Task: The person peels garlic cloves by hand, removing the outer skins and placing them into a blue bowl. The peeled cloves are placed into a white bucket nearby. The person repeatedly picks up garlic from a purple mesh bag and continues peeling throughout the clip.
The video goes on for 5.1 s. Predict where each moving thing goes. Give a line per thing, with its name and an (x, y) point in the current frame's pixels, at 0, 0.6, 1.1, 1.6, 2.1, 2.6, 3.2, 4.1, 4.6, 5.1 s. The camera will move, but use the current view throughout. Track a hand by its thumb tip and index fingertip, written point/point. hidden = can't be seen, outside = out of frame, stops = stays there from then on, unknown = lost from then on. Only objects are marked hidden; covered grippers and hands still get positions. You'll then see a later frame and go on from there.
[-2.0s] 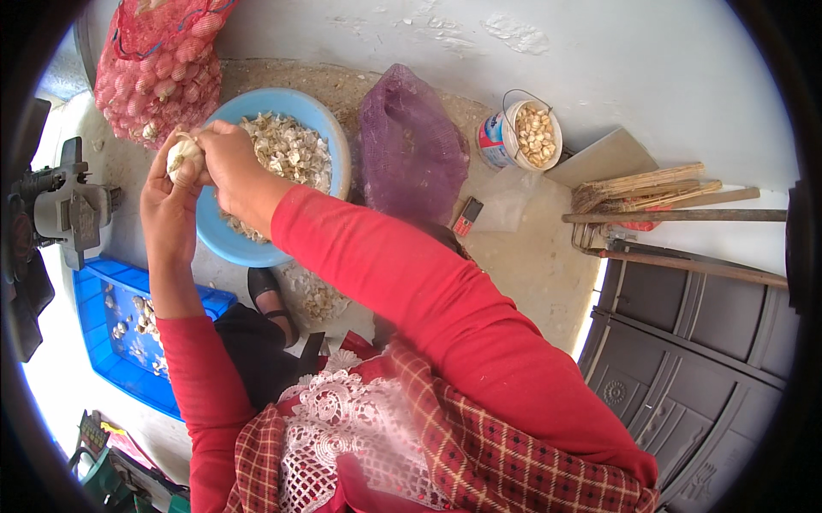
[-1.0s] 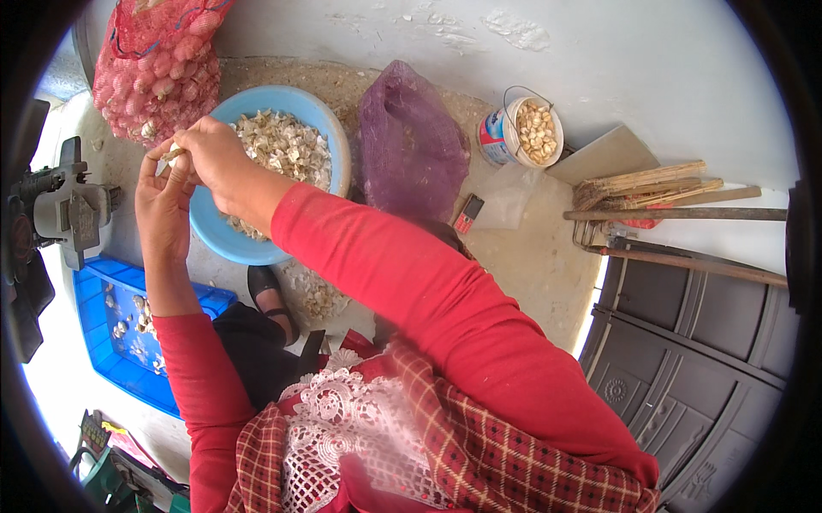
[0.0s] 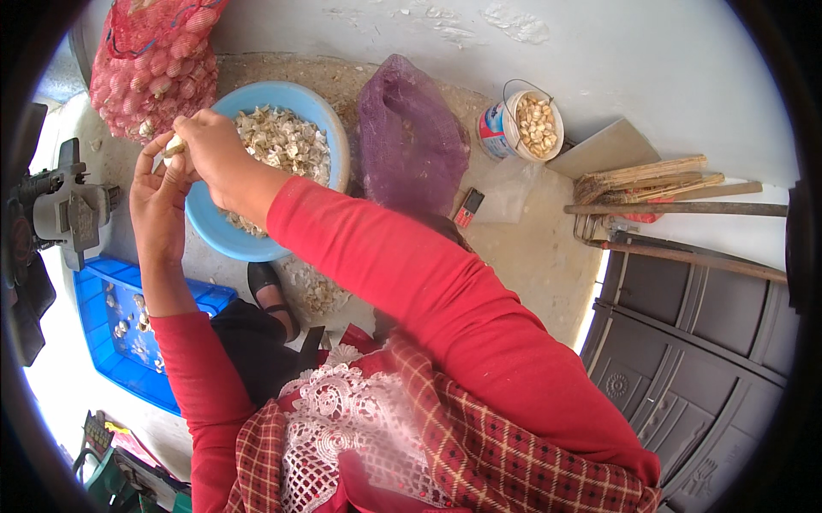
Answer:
left hand: (176, 155)/(174, 136) (184, 163)/(175, 144) (166, 155)/(167, 131) (191, 158)/(180, 127) (149, 153)/(153, 128) (173, 155)/(165, 131) (181, 154)/(169, 126) (149, 150)/(160, 123) (144, 162)/(156, 135) (151, 162)/(152, 140)
right hand: (179, 121)/(178, 130) (178, 137)/(177, 138) (191, 112)/(180, 125) (184, 121)/(183, 127) (184, 139)/(180, 146) (172, 136)/(163, 144) (179, 129)/(165, 136) (169, 146)/(172, 134) (167, 163)/(178, 142) (172, 162)/(183, 142)

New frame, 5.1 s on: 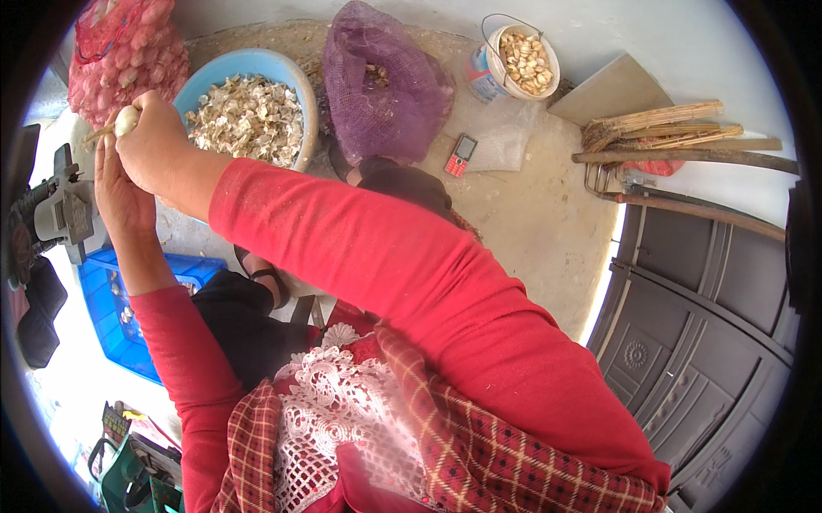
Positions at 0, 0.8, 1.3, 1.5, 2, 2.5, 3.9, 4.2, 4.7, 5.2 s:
white garlic bulb with stem: (127, 122) (135, 111) (135, 112) (133, 120) (153, 98) (158, 91) (139, 105) (142, 105) (141, 100) (138, 109)
left hand: (112, 143)/(115, 125) (116, 138)/(120, 115) (119, 131)/(124, 109) (132, 123)/(128, 101) (142, 116)/(132, 93) (151, 107)/(137, 82) (150, 110)/(122, 98) (159, 107)/(128, 94) (147, 110)/(122, 96) (158, 115)/(131, 96)
right hand: (122, 137)/(132, 117) (131, 111)/(132, 106) (134, 96)/(137, 94) (135, 94)/(138, 95) (167, 70)/(154, 79) (172, 57)/(161, 68) (160, 70)/(157, 72) (150, 84)/(150, 83) (162, 71)/(162, 74) (141, 93)/(140, 89)

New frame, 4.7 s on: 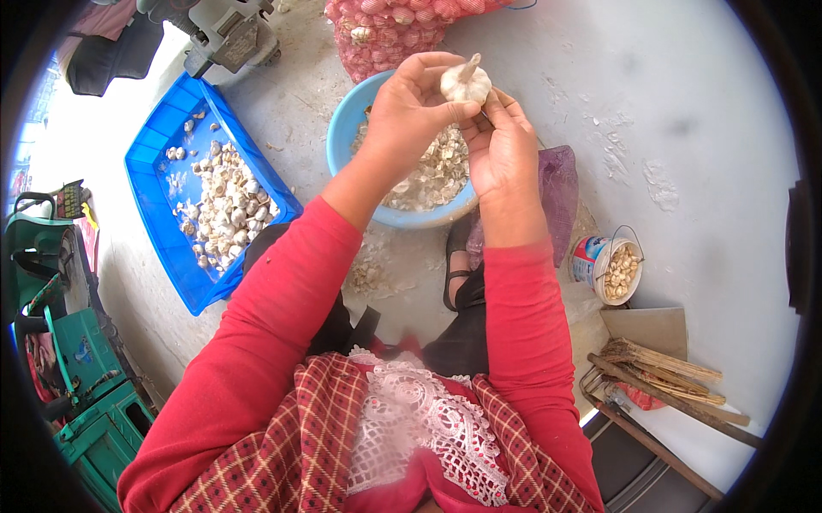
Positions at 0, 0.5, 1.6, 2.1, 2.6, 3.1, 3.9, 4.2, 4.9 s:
white garlic bulb with stem: (465, 85) (456, 86) (440, 99) (455, 98) (460, 106) (464, 115) (469, 101) (456, 82) (448, 93)
left hand: (476, 107)/(461, 62) (463, 110)/(457, 67) (424, 74)/(443, 75) (446, 75)/(450, 57) (380, 37)/(398, 27) (432, 81)/(462, 97) (480, 116)/(475, 76) (464, 90)/(465, 74) (438, 60)/(458, 60)
right hand: (495, 89)/(486, 87) (480, 87)/(471, 75) (443, 99)/(441, 86) (475, 86)/(459, 80) (483, 95)/(455, 87) (482, 86)/(448, 91) (490, 85)/(483, 81) (475, 79)/(474, 66) (444, 82)/(444, 81)

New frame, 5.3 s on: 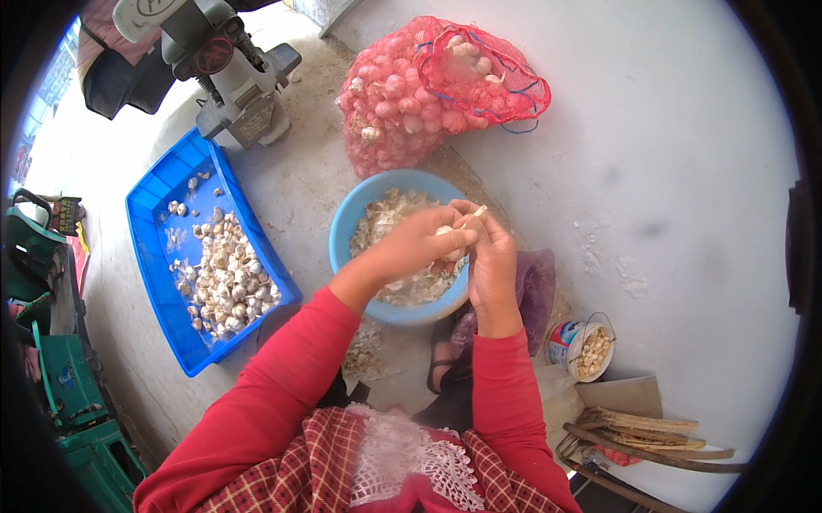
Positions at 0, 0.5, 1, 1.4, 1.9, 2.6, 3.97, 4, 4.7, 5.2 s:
white garlic bulb with stem: (450, 240) (454, 247) (418, 184) (413, 159) (453, 82) (466, 48) hidden hidden hidden hidden
left hand: (469, 238)/(471, 241) (472, 235)/(472, 250) (427, 170)/(434, 172) (415, 148)/(422, 143) (461, 92)/(464, 68) (472, 66)/(480, 55) (424, 245)/(428, 237) (426, 246)/(431, 237) (475, 336)/(491, 294) (476, 309)/(480, 300)
right hand: (473, 215)/(458, 225) (495, 217)/(479, 224) (416, 299)/(408, 300) (410, 304)/(405, 299) (420, 298)/(412, 292) (434, 297)/(426, 291) (423, 371)/(423, 340) (427, 367)/(428, 336) (498, 317)/(508, 310) (510, 307)/(509, 299)

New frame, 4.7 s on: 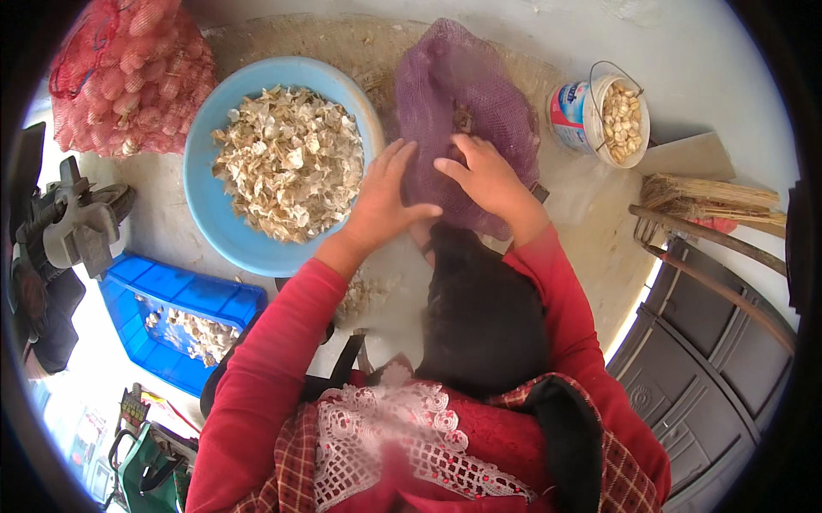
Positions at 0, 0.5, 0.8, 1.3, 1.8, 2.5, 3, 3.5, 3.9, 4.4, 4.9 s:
brownish garlic bulb: hidden hidden hidden hidden hidden (449, 129) (434, 129) (425, 142) (425, 139) (424, 136) (353, 151)
left hand: (432, 210)/(410, 141) (408, 171)/(407, 154) (399, 194)/(403, 174) (395, 204)/(390, 177) (471, 198)/(498, 178) (435, 146)/(429, 129) (418, 122)/(420, 122) (426, 131)/(425, 131) (415, 129)/(417, 131) (428, 136)/(422, 122) (373, 175)/(355, 122)
right hand: (445, 162)/(456, 137) (461, 128)/(453, 117) (431, 119)/(426, 114) (438, 136)/(435, 127) (432, 137)/(436, 134) (452, 116)/(442, 113) (434, 129)/(431, 117) (433, 130)/(433, 129) (422, 139)/(422, 130) (433, 125)/(430, 124) (361, 163)/(354, 132)

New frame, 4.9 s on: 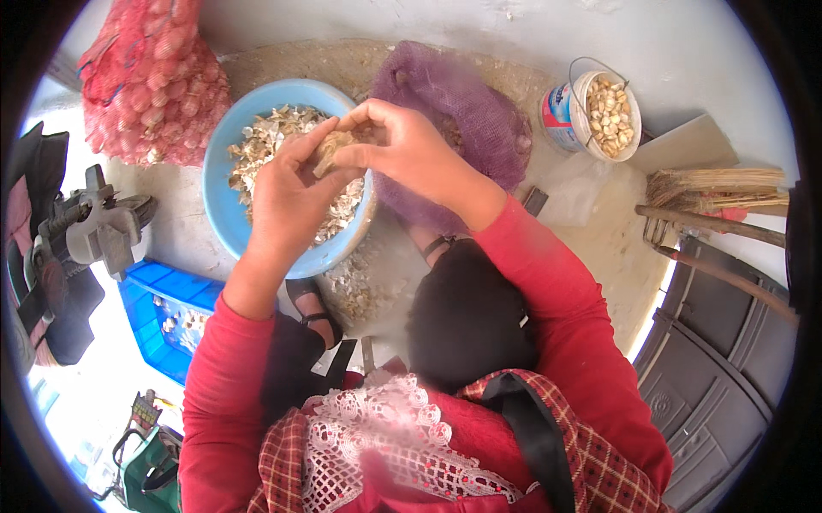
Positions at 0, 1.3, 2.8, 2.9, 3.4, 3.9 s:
brownish garlic bulb: (337, 149) (189, 208) (163, 195) (159, 194) (167, 196) (179, 184)
left hand: (355, 169)/(340, 127) (195, 226)/(178, 183) (168, 211)/(152, 169) (166, 209)/(151, 168) (177, 213)/(160, 169) (185, 208)/(171, 162)
right hand: (340, 157)/(337, 133) (182, 179)/(201, 174) (154, 194)/(164, 173) (153, 191)/(162, 172) (154, 200)/(164, 170) (175, 174)/(180, 154)

